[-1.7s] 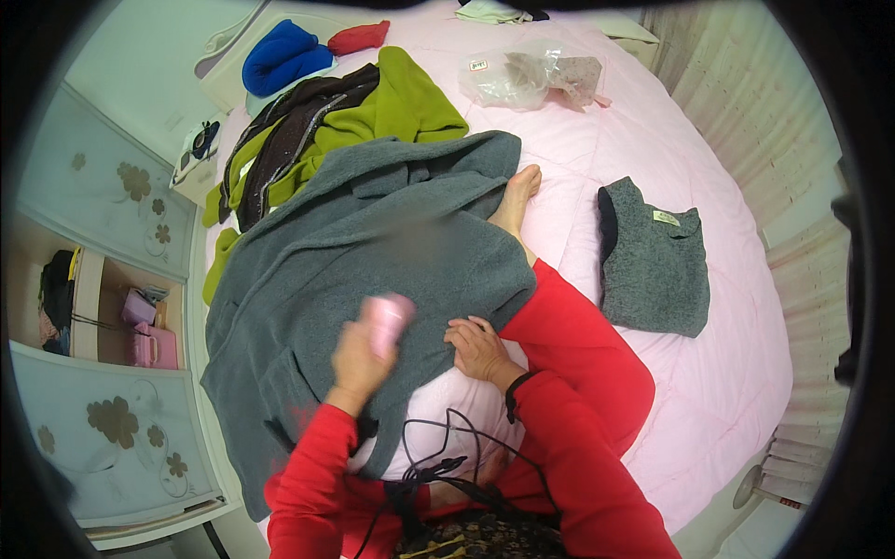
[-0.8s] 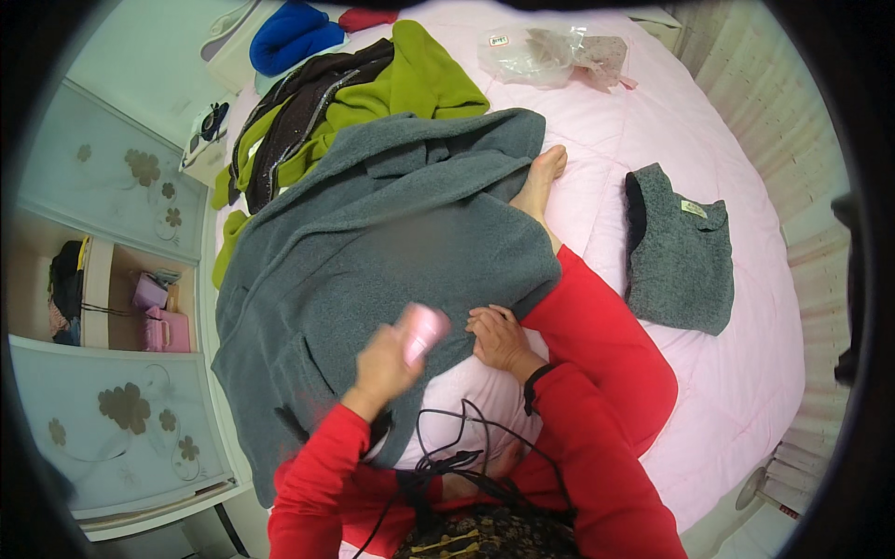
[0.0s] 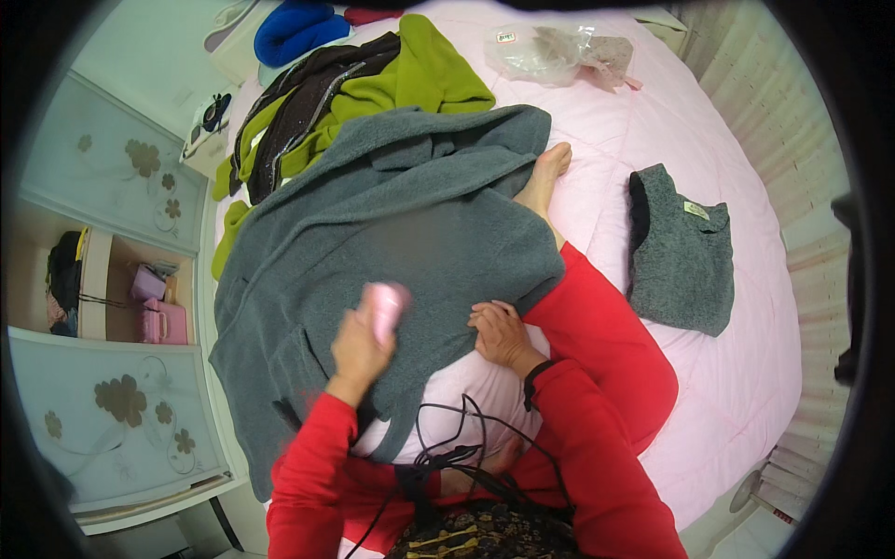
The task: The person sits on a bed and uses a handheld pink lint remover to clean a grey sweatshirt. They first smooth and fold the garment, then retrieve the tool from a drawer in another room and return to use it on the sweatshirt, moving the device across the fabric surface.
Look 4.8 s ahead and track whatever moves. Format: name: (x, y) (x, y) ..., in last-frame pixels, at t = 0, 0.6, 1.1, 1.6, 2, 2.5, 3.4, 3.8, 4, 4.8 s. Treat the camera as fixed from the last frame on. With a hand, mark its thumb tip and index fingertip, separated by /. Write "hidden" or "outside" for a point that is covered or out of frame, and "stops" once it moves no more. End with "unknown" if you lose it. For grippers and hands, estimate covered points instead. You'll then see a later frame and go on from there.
pink lint remover: (385, 309) (402, 338) (354, 324) (346, 290) (356, 291) (329, 287) (327, 293) (352, 284) (408, 321) (279, 362)
large grey fleece garment: (386, 259) (388, 263) (385, 265) (387, 262) (390, 255) (391, 254) (395, 253) (396, 254) (397, 254) (360, 287)
left hand: (386, 337)/(369, 293) (390, 357)/(379, 316) (357, 351)/(343, 323) (357, 318)/(332, 280) (362, 317)/(341, 277) (348, 315)/(322, 277) (338, 321)/(315, 283) (358, 313)/(338, 271) (401, 346)/(392, 300) (291, 387)/(267, 353)
right hand: (479, 333)/(472, 324) (480, 334)/(473, 324) (481, 333)/(474, 323) (480, 333)/(473, 323) (478, 333)/(472, 325) (479, 333)/(472, 325) (478, 332)/(470, 323) (479, 333)/(472, 324) (479, 332)/(472, 323) (498, 328)/(487, 317)

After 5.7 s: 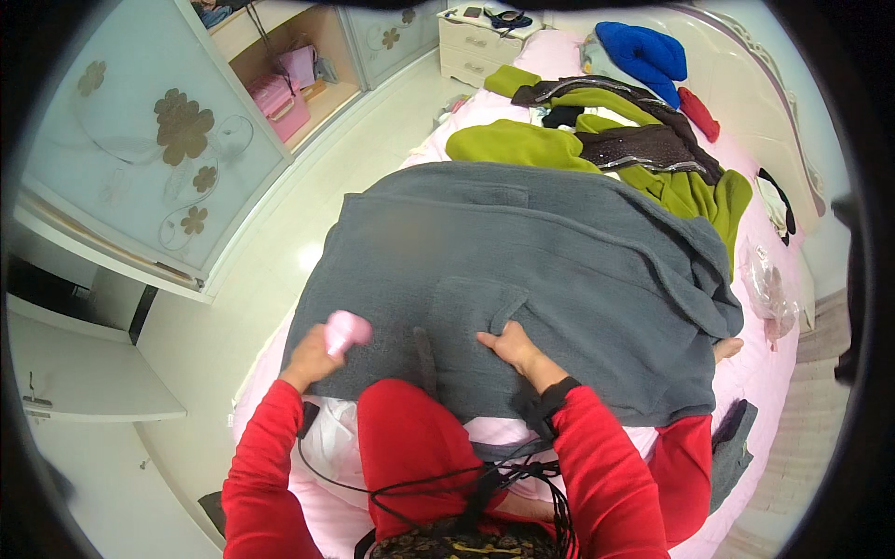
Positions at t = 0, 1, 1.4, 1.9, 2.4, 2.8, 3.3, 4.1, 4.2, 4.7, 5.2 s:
pink lint remover: (345, 331) (395, 239) (472, 255) (409, 298) (341, 354) (357, 378) (367, 372) (287, 297) (346, 307) (400, 289) (457, 267)
large grey fleece garment: (524, 286) (521, 299) (520, 304) (516, 300) (509, 291) stops
left hand: (340, 357)/(331, 336) (405, 270)/(398, 230) (452, 265)/(456, 246) (387, 307)/(382, 272) (336, 378)/(326, 345) (336, 392)/(325, 354) (347, 394)/(342, 354) (297, 317)/(276, 284) (338, 332)/(330, 297) (385, 313)/(376, 286) (441, 286)/(447, 254)
right hand: (480, 332)/(489, 325) (479, 329)/(489, 332) (476, 331)/(488, 335) (478, 330)/(494, 335) (482, 328)/(496, 327) (532, 375)/(541, 336) (576, 407)/(586, 365) (566, 417)/(582, 369) stops

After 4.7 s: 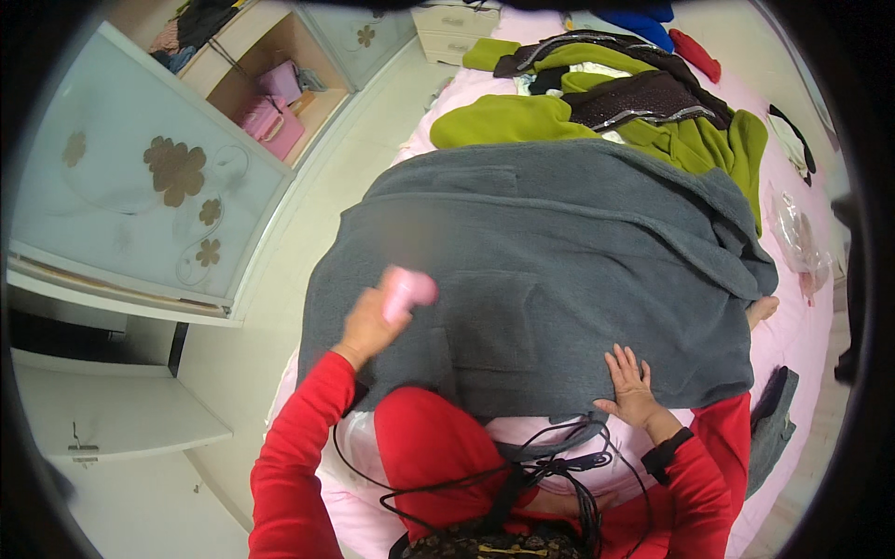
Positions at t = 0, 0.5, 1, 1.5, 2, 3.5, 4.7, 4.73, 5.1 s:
pink lint remover: (407, 292) (460, 262) (445, 234) (540, 280) (597, 302) (610, 371) (579, 281) (570, 270) (603, 366)
large grey fleece garment: (534, 270) (534, 270) (534, 270) (534, 270) (534, 270) (534, 270) (534, 270) (534, 270) (556, 236)
left hand: (395, 319)/(383, 293) (446, 284)/(447, 250) (446, 263)/(442, 224) (527, 307)/(547, 270) (576, 329)/(597, 288) (589, 374)/(617, 338) (567, 314)/(584, 264) (562, 296)/(574, 242) (583, 378)/(608, 339)

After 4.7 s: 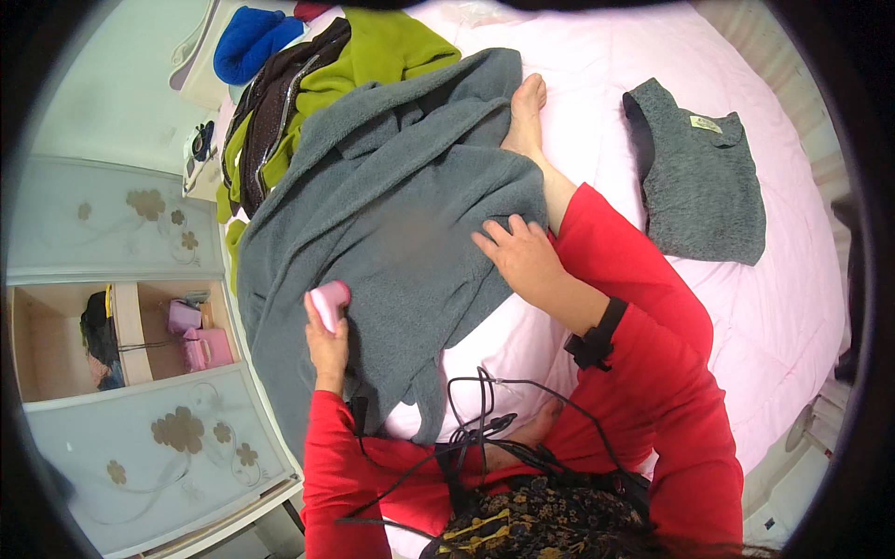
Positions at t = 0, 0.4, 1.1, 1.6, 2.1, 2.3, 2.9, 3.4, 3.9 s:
pink lint remover: (329, 303) (420, 329) (334, 253) (361, 194) (313, 298) (417, 331) (425, 324) (432, 317) (392, 318)
large grey fleece garment: (385, 235) (384, 238) (398, 229) (402, 230) (393, 234) (386, 244) (385, 248) (378, 250) (378, 250)
left hand: (345, 320)/(309, 290) (413, 353)/(395, 313) (347, 280)/(323, 240) (374, 226)/(349, 182) (328, 318)/(295, 287) (410, 354)/(392, 315) (411, 346)/(389, 310) (421, 338)/(403, 305) (397, 345)/(371, 312)
right hand: (499, 262)/(477, 241) (485, 268)/(482, 263) (490, 307)/(488, 302) (491, 323)/(491, 314) (498, 322)/(491, 307) (480, 304)/(477, 263) (491, 208)/(503, 209) (484, 301)/(463, 266) (486, 305)/(469, 270)

